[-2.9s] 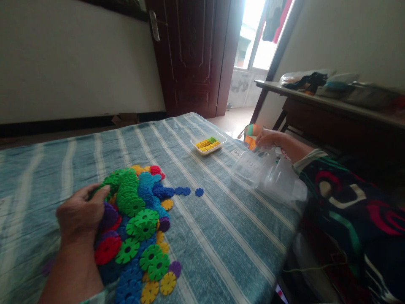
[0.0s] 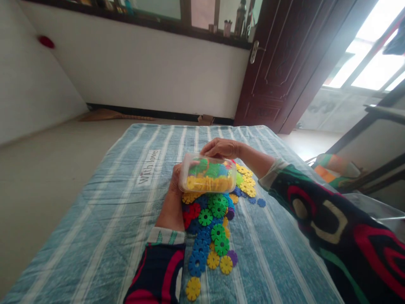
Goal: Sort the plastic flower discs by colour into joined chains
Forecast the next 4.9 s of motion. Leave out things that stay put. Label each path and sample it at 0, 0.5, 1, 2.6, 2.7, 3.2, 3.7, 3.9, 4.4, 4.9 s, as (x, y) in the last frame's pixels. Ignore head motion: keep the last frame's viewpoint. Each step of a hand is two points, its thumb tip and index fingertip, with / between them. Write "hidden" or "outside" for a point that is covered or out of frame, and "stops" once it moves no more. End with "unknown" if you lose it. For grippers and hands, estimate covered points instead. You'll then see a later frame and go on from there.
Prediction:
small clear plastic tray: (208, 175) (249, 143) (272, 162) (291, 164) stops
right hand: (205, 158)/(200, 159) (259, 137)/(257, 137) (268, 173)/(264, 170) unknown

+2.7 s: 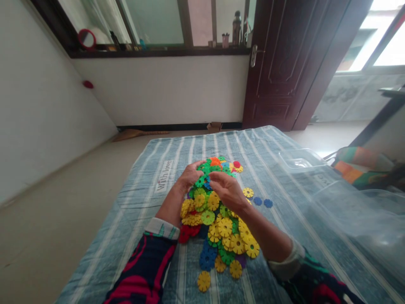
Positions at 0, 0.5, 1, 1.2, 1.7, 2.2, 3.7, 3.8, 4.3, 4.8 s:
left hand: (207, 175)/(209, 163) (210, 197)/(204, 181) (217, 189)/(211, 172) (209, 179)/(205, 172) (191, 208)/(187, 194) (223, 250)/(210, 208) (208, 187)/(198, 179) (204, 182)/(199, 176) (205, 167)/(198, 170) (218, 173)/(212, 174)
right hand: (212, 182)/(207, 177) (242, 202)/(246, 191) unknown

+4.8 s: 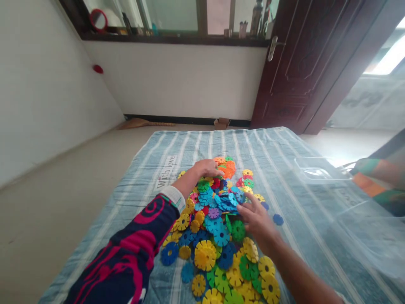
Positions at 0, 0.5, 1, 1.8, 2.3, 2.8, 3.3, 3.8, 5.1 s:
heap of multicoloured flower discs: (219, 226) (216, 231) (214, 235) (216, 236) (215, 236) (209, 227) (208, 224) (201, 224) (188, 216)
left hand: (224, 175)/(216, 174) (222, 176)/(218, 183) (220, 193)/(224, 182) (205, 226)/(195, 195) (188, 201)/(195, 181) (188, 222)/(195, 209) (204, 212)/(200, 195) (213, 265)/(206, 232) (227, 257)/(234, 249)
right hand: (236, 203)/(242, 193) (222, 177)/(225, 171) (211, 168)/(215, 159) (205, 200)/(204, 183) (227, 292)/(215, 253) (212, 234)/(209, 217) (249, 183)/(255, 176) (216, 181)/(220, 178) (220, 202)/(221, 190)

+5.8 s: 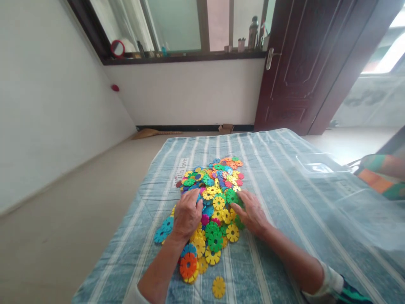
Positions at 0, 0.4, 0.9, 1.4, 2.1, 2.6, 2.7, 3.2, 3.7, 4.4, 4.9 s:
left hand: (199, 200)/(202, 191) (215, 214)/(216, 204) (175, 205)/(173, 201) (181, 231)/(174, 218) (200, 217)/(200, 203) (199, 194)/(200, 189) (200, 194)/(200, 189) (202, 197)/(201, 192) (202, 198)/(202, 193) (202, 197)/(203, 192) (207, 199)/(207, 194)
right hand: (232, 206)/(233, 196) (215, 185)/(217, 176) (234, 203)/(234, 190) (241, 197)/(240, 192) (239, 200)/(236, 197) (239, 202)/(235, 201) (239, 203)/(235, 201) (238, 205)/(234, 203) stops

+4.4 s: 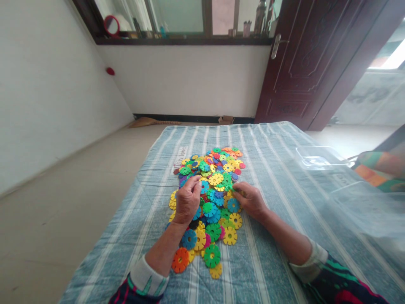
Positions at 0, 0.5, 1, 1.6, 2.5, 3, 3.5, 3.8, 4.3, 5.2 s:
left hand: (200, 182)/(201, 178) (205, 184)/(205, 180) (220, 192)/(221, 186) (209, 187)/(209, 179) (215, 192)/(214, 177) (215, 192)/(214, 179) (215, 193)/(214, 179) stops
right hand: (234, 192)/(231, 191) (234, 193)/(231, 191) (221, 207)/(218, 190) (235, 188)/(234, 178) (216, 185)/(215, 179) (220, 179)/(219, 169) (217, 183)/(217, 171) (230, 168)/(233, 162) (243, 161)/(247, 157) (229, 210)/(229, 197)

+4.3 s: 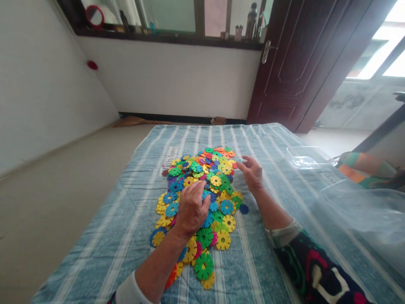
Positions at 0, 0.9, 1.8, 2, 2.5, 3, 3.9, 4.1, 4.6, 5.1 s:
light blue flower disc: (227, 207) (227, 206) (239, 192) (244, 188) (246, 188) stops
left hand: (207, 194)/(207, 183) (205, 193)/(207, 184) (205, 193)/(208, 184) (205, 193)/(208, 184) (204, 192)/(207, 184) (204, 192)/(207, 184) (197, 203)/(196, 205) (194, 220)/(200, 211) (192, 223)/(197, 216) (188, 226)/(195, 220)
right hand: (236, 162)/(240, 158) (222, 213)/(222, 199) (236, 194)/(234, 183) (240, 192)/(238, 180) (248, 194)/(241, 180) (247, 194)/(240, 188) stops

